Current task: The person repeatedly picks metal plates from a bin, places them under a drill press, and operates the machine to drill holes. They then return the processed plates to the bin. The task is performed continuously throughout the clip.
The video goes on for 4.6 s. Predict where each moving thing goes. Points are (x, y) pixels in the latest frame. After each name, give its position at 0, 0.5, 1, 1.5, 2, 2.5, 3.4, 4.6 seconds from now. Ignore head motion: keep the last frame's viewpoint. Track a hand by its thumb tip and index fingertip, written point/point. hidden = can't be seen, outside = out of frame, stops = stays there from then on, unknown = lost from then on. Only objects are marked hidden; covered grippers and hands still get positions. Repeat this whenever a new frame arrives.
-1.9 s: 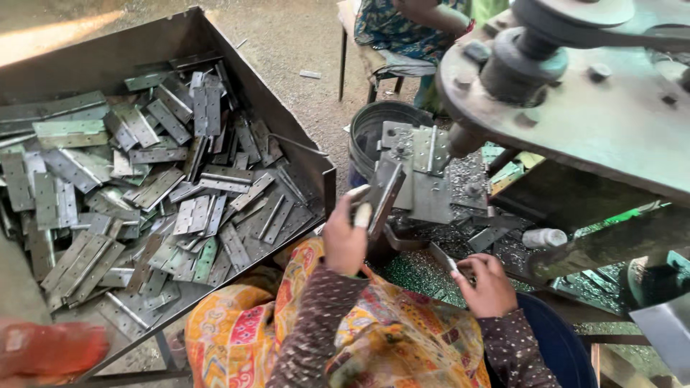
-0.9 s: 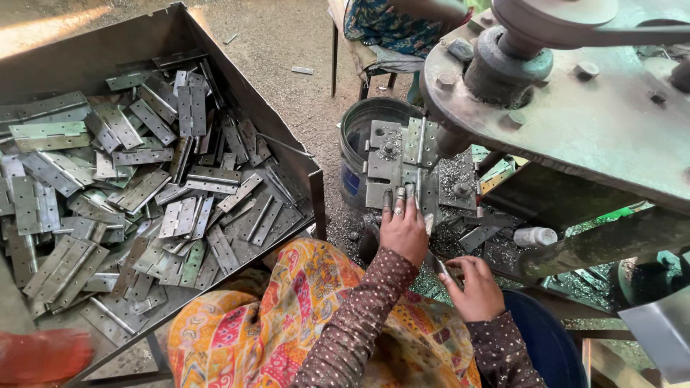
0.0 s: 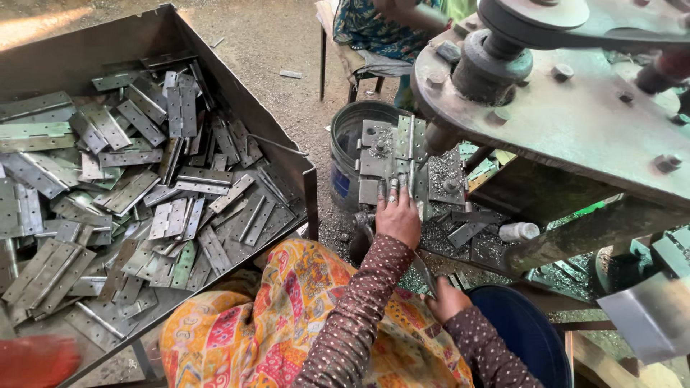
steel hinge plate: (411, 183) (410, 185) (410, 169) (409, 176) (413, 173) (413, 157) (412, 152) (428, 186)
metal drill press lever: (426, 275) (420, 288) (428, 271) (429, 265) (426, 274) (427, 270) (430, 263) (445, 264)
left hand: (411, 208)/(407, 197) (411, 211)/(406, 196) (411, 200)/(406, 188) (409, 206)/(404, 195) (407, 208)/(404, 199) (410, 197)/(409, 185) (407, 189)/(406, 182) (441, 198)/(430, 195)
right hand: (427, 296)/(439, 286) (416, 302)/(428, 296) (426, 290)/(442, 287) (425, 288)/(445, 281) (425, 296)/(441, 285) (426, 293)/(442, 283) (426, 289)/(442, 279) (466, 253)/(487, 240)

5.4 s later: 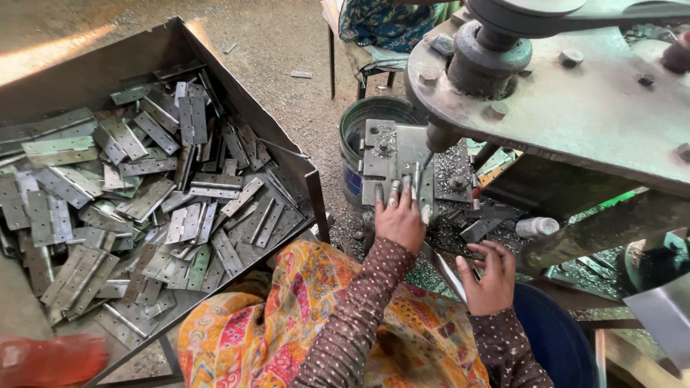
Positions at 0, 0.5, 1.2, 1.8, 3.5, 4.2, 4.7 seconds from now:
steel hinge plate: (416, 186) (415, 188) (411, 172) (414, 158) (426, 146) stops
metal drill press lever: (445, 269) (430, 284) (430, 282) (429, 283) (472, 263) (469, 255) hidden
left hand: (418, 214)/(412, 198) (411, 213)/(409, 203) (409, 206)/(406, 195) (411, 196)/(410, 184) (186, 231)/(174, 226) (209, 233)/(192, 227) (209, 232)/(201, 226)
right hand: (460, 260)/(471, 249) (425, 306)/(440, 293) (428, 305)/(441, 293) (426, 305)/(440, 294) (477, 263)/(487, 254) (477, 252)/(488, 250) unknown

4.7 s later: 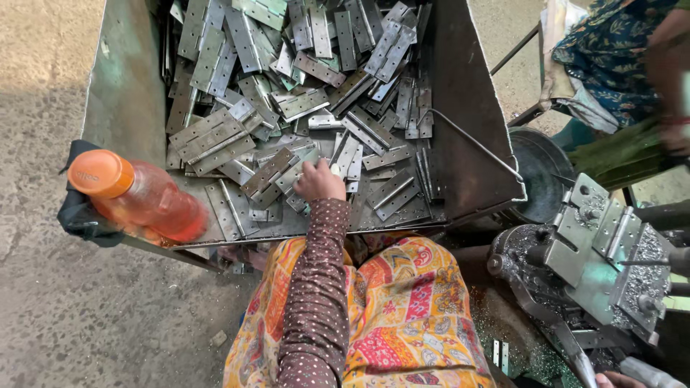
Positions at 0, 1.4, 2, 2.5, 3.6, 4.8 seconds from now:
steel hinge plate: (618, 234) (618, 234) (618, 234) (618, 234) (618, 234) (628, 219)
steel hinge plate: (343, 157) (359, 239) (477, 308) outside outside (654, 297)
metal drill press lever: hidden outside (570, 358) (565, 363) (567, 365) (544, 350)
left hand: (328, 175)/(323, 165) (321, 224)/(317, 218) (395, 263)/(396, 253) (636, 338)/(640, 326) (632, 356)/(633, 337) (588, 311)/(577, 294)

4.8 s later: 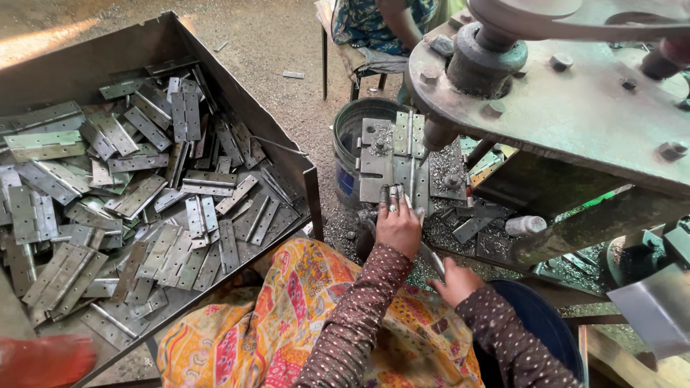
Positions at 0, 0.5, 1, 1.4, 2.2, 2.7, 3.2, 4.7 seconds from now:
steel hinge plate: (411, 183) (410, 186) (406, 171) (408, 173) (411, 155) (411, 151) (414, 151) (419, 220)
metal drill press lever: (432, 260) (435, 269) (427, 281) (427, 284) (424, 277) (427, 280) (429, 281) (449, 271)
left hand: (415, 214)/(406, 207) (414, 212)/(406, 204) (412, 204)/(405, 198) (411, 207)/(405, 201) (412, 197)/(405, 196) (409, 189)/(403, 189) (407, 188)/(405, 185) (407, 244)/(409, 229)
right hand: (431, 285)/(446, 275) (433, 291)/(445, 276) (426, 304)/(439, 292) (426, 304)/(439, 291) (426, 305)/(439, 292) (425, 307)/(439, 297) (426, 303)/(442, 293) (459, 257)/(468, 244)

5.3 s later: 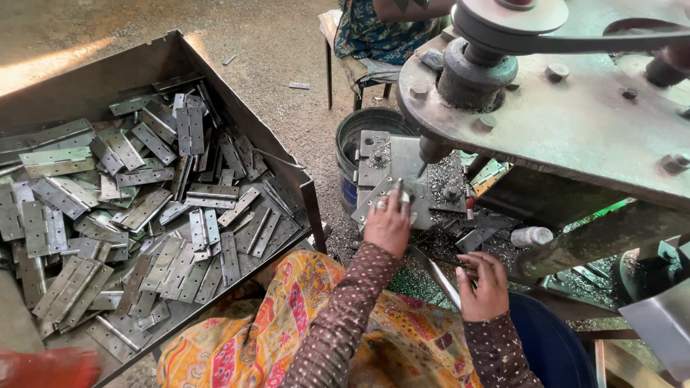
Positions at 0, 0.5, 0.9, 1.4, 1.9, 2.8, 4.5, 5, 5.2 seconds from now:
steel hinge plate: (383, 202) (407, 194) (403, 198) (401, 182) (403, 183) (413, 172) (403, 159) stops
metal drill press lever: (442, 280) (440, 280) (422, 298) (431, 276) (433, 268) (429, 297) hidden hidden hidden
left hand: (397, 215)/(403, 193) (413, 226)/(403, 206) (405, 223)/(401, 206) (402, 211)/(400, 204) (403, 211)/(400, 204) (413, 201)/(412, 193) (225, 225)/(207, 215) (218, 234)/(217, 226) (202, 239)/(199, 230)
right hand: (459, 268)/(461, 257) (458, 267)/(457, 258) (422, 314)/(433, 298) (429, 299)/(444, 293) (431, 294)/(449, 286) (430, 315)/(442, 309) unknown

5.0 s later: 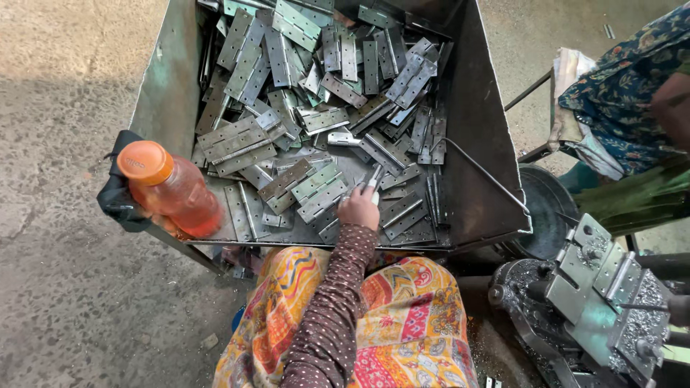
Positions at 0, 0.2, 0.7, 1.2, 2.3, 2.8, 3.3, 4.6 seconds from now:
steel hinge plate: (617, 276) (617, 276) (617, 276) (617, 276) (645, 252) hidden hidden hidden
steel hinge plate: (370, 185) (370, 184) (476, 239) (638, 337) (619, 299) (624, 302) (636, 291) (672, 364)
metal drill press lever: hidden hidden (563, 381) outside (526, 377) (531, 380) (507, 384) outside
left hand: (369, 194)/(371, 185) (355, 189)/(356, 178) (433, 241)/(438, 224) (592, 370)/(606, 338) (575, 315)/(573, 301) (571, 322)/(574, 308) (576, 312)/(577, 305) (618, 366)/(610, 353)

